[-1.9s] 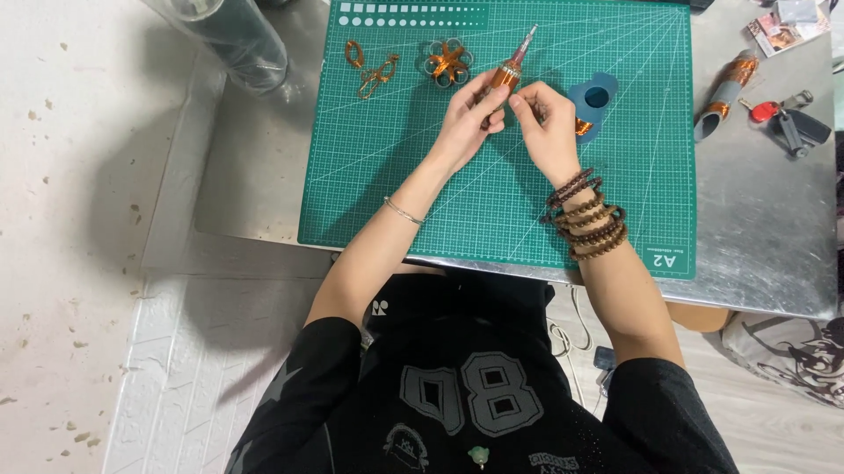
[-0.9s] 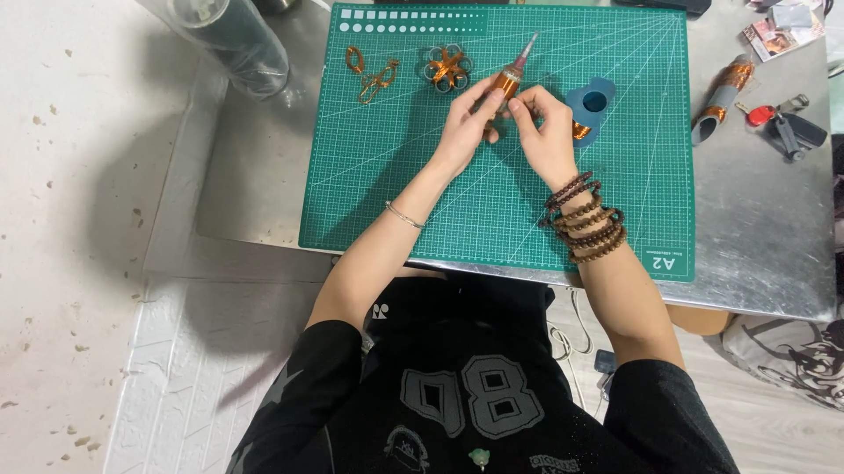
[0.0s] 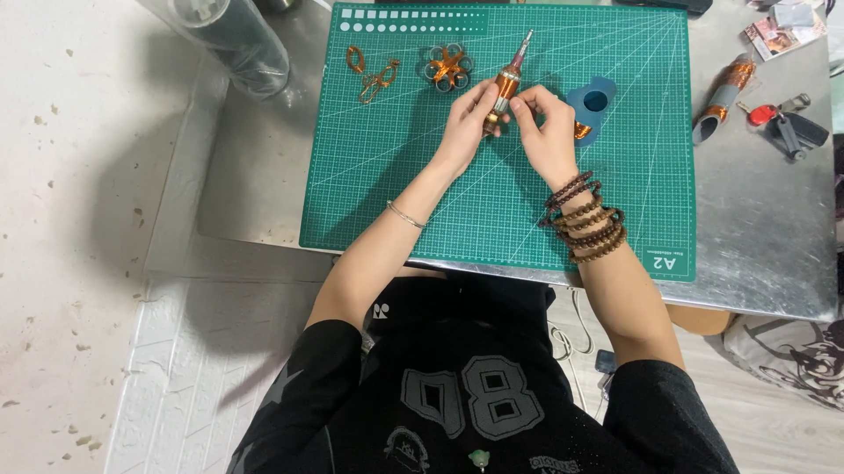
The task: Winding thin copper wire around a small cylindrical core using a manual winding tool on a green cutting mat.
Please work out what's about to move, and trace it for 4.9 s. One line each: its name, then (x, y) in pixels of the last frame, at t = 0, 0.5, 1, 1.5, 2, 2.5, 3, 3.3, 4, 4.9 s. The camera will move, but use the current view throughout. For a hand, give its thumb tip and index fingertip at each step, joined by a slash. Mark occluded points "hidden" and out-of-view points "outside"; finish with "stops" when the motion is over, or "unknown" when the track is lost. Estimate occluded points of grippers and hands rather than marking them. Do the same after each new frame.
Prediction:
left hand: (496, 88)/(511, 79) (510, 98)/(515, 93) (504, 93)/(512, 83) (497, 92)/(509, 82) (508, 96)/(511, 83) (492, 89)/(507, 74) (489, 89)/(502, 72) (488, 92)/(500, 69) (482, 85)/(489, 60) (500, 95)/(506, 68)

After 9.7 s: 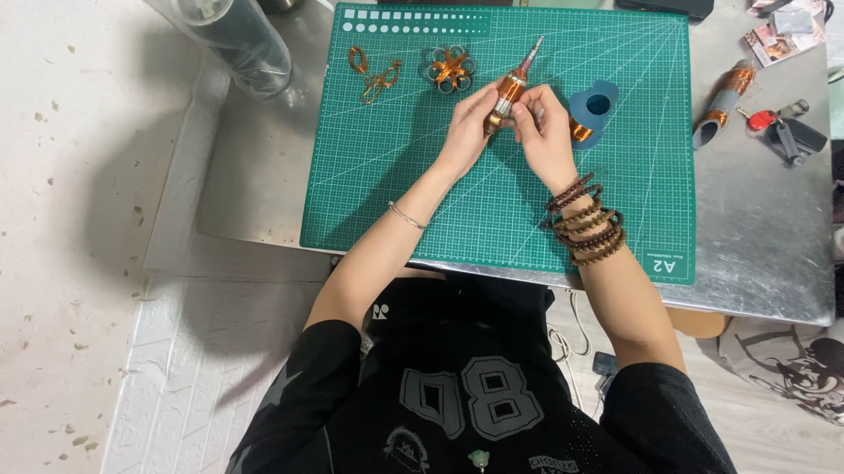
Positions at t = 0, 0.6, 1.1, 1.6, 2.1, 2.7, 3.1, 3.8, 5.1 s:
left hand: (496, 90)/(512, 76) (501, 91)/(514, 78) (500, 90)/(513, 79) (503, 93)/(515, 87) (494, 88)/(510, 83) (498, 89)/(502, 64) (499, 90)/(506, 61) (501, 87)/(506, 68) (509, 95)/(516, 95)

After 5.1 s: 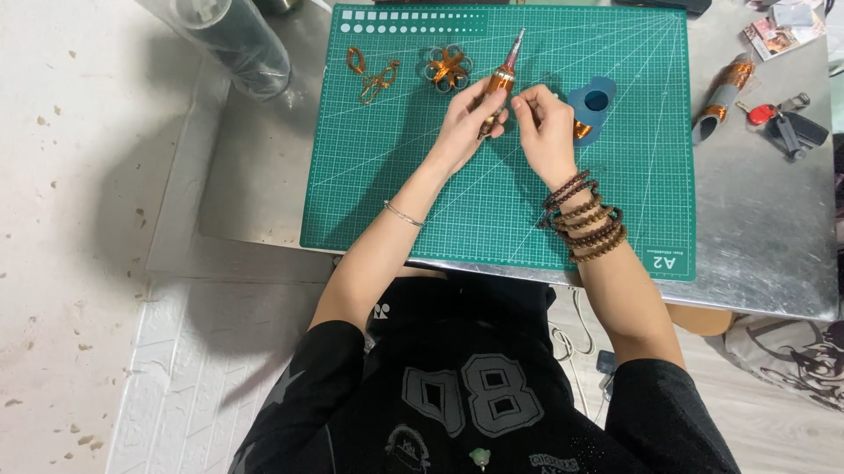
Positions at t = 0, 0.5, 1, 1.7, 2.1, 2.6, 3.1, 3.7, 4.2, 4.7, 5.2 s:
left hand: (505, 93)/(512, 92) (508, 97)/(516, 85) (505, 100)/(512, 79) (505, 96)/(513, 78) (497, 92)/(510, 77) (486, 86)/(503, 75) (484, 92)/(496, 68) (495, 92)/(477, 54) (496, 91)/(482, 53) (490, 85)/(502, 60) (495, 89)/(503, 62)
right hand: (516, 97)/(516, 111) (512, 97)/(513, 110) (509, 98)/(510, 112) (511, 100)/(512, 111) (511, 98)/(509, 108) (512, 98)/(510, 108) (505, 104)/(500, 111) (507, 102)/(499, 103) (522, 90)/(513, 96) (514, 101)/(508, 108) (509, 100)/(509, 111)

